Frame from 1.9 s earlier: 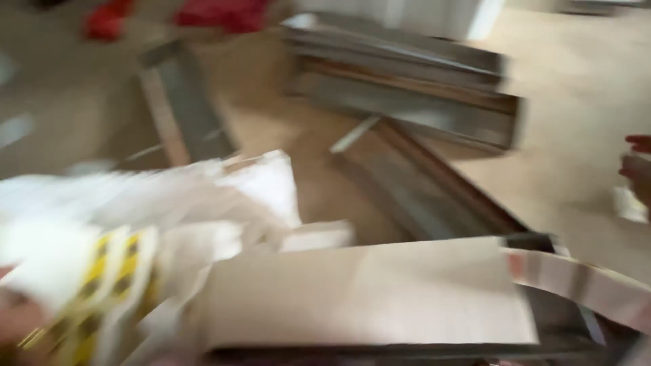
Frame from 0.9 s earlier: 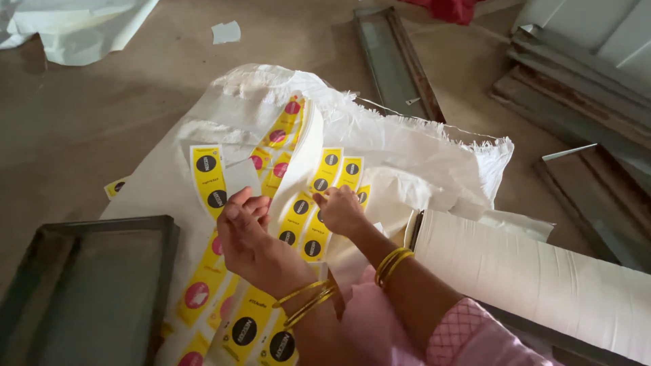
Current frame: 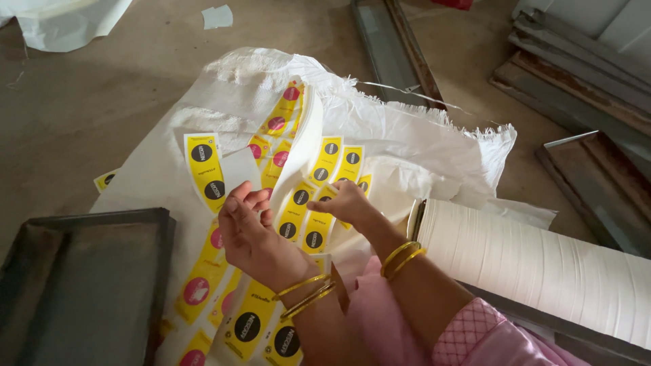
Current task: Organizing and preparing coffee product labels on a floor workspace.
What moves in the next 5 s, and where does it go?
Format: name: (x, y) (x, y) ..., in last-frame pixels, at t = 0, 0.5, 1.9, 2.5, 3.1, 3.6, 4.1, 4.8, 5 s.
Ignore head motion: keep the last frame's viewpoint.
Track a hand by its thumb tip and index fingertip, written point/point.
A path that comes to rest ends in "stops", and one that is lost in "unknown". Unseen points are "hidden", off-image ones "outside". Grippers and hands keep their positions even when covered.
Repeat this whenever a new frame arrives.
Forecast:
small stack of yellow coffee labels: (319, 221) (321, 207) outside (376, 363) outside outside outside outside outside
left hand: (229, 201)/(245, 187) (239, 200)/(251, 188) outside outside unknown
right hand: (308, 204)/(319, 202) (311, 211)/(319, 204) outside outside outside outside outside outside outside

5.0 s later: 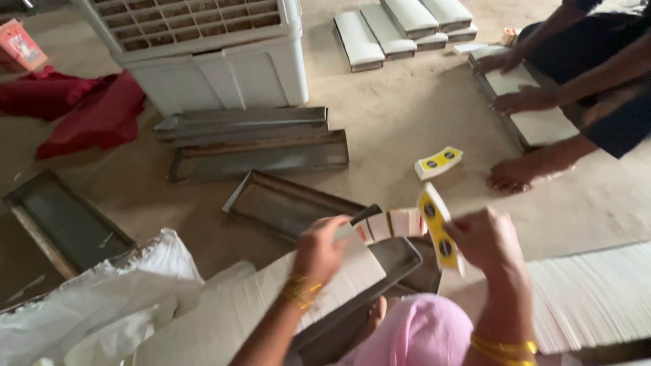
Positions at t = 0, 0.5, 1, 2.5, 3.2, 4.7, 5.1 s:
rubber-banded bundle of paper blanks: (392, 225) (379, 204) (317, 205) (254, 230) (254, 230) (364, 207) (350, 220)
small stack of yellow coffee labels: (440, 229) (435, 255) (367, 230) (362, 249) (363, 252) hidden hidden
left hand: (344, 243)/(345, 219) (381, 221)/(369, 193) (319, 204)/(309, 198) (385, 275)/(378, 258) (338, 246)/(312, 215) (374, 234)/(348, 184) (213, 331)/(194, 300)
right hand: (443, 224)/(449, 221) (435, 244)/(441, 244) (370, 240)/(377, 239) (368, 242)/(353, 232) (372, 245)/(361, 230) (387, 228)/(385, 224) (375, 237)/(379, 227)

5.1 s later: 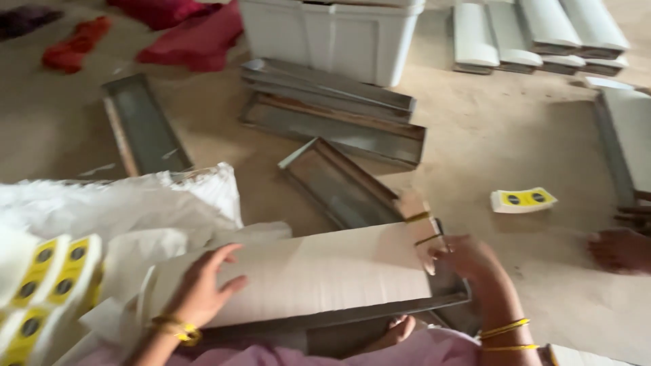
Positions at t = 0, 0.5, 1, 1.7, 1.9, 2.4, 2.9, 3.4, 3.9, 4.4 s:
left hand: (249, 280)/(242, 245) (152, 295)/(141, 283) (32, 292)/(27, 296) (39, 313)/(41, 312) (30, 318)/(34, 318) outside unknown
right hand: (432, 254)/(439, 245) (407, 227)/(410, 222) (133, 342)/(125, 312) (26, 351)/(47, 328) (17, 347)/(35, 330) outside/(5, 343) (80, 324)/(78, 327) outside outside outside

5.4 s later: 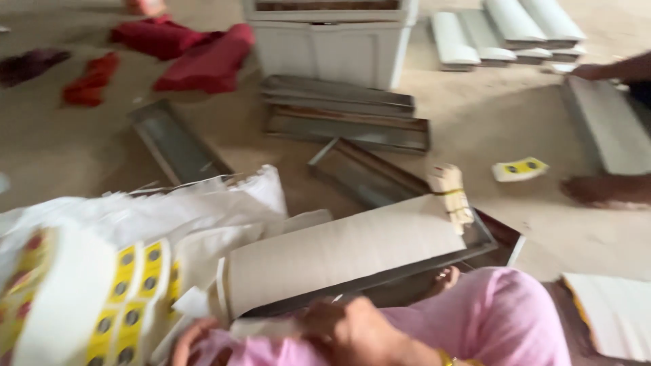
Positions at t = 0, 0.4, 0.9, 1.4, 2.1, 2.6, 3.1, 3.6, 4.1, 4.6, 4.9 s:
rubber-banded bundle of paper blanks: (451, 196) (451, 196) (466, 205) (406, 171) (340, 192) (352, 185) (352, 185) (352, 185) (347, 172) (491, 175) (488, 174)
small stack of yellow coffee labels: (270, 327) (529, 232) (508, 232) (465, 206) (457, 231) (454, 222) (457, 226) hidden hidden hidden hidden
left hand: (233, 338)/(213, 311) (437, 195)/(452, 184) (448, 195)/(466, 188) (399, 184)/(387, 166) (335, 205)/(330, 187) (478, 247)/(477, 231) (492, 258)/(472, 211) (393, 198)/(378, 176) (347, 189)/(330, 169) (488, 193)/(470, 163) (478, 197)/(481, 161)
right hand: (314, 340)/(296, 323) (540, 243)/(542, 234) (519, 232)/(521, 236) (480, 215)/(483, 218) (455, 219)/(455, 214) (460, 212)/(450, 211) (461, 217)/(450, 214) (451, 210)/(449, 214) (446, 224)/(462, 226) (442, 240)/(455, 223) (439, 242)/(449, 231)

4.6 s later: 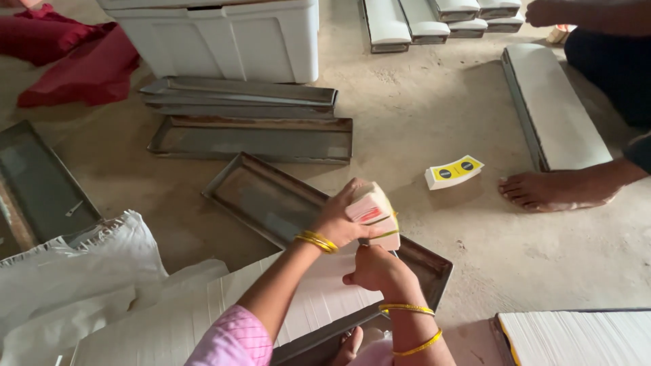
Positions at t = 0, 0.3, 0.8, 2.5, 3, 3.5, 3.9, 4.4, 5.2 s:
rubber-banded bundle of paper blanks: (374, 216) (371, 215) (241, 206) (230, 198) (230, 198) (230, 198) (230, 198) (230, 198) (270, 181)
left hand: (383, 231)/(365, 188) (370, 238)/(373, 189) (235, 187)/(229, 192) unknown
right hand: (346, 282)/(365, 254) (342, 285)/(358, 265) (359, 253)/(367, 233) (365, 233)/(369, 230) (384, 245)/(385, 241) (388, 233)/(396, 234) (373, 260)/(374, 263) (360, 280)/(372, 275) (345, 305)/(357, 266)

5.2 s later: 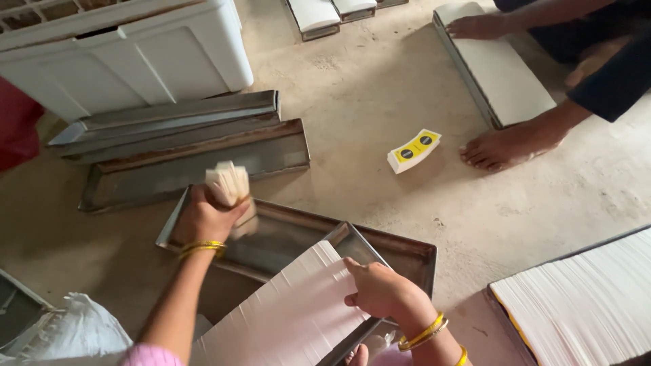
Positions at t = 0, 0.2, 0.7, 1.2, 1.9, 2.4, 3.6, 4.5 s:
rubber-banded bundle of paper blanks: (232, 195) (298, 184) (369, 220) (362, 224) hidden hidden (315, 231) (315, 231)
left hand: (247, 203)/(212, 189) (302, 184)/(286, 169) (378, 237)/(351, 211) outside/(232, 333) outside outside outside outside
right hand: (348, 303)/(349, 258) (353, 306)/(353, 257) (363, 298)/(369, 275) (379, 232)/(367, 225) (304, 298)/(290, 291) outside outside outside

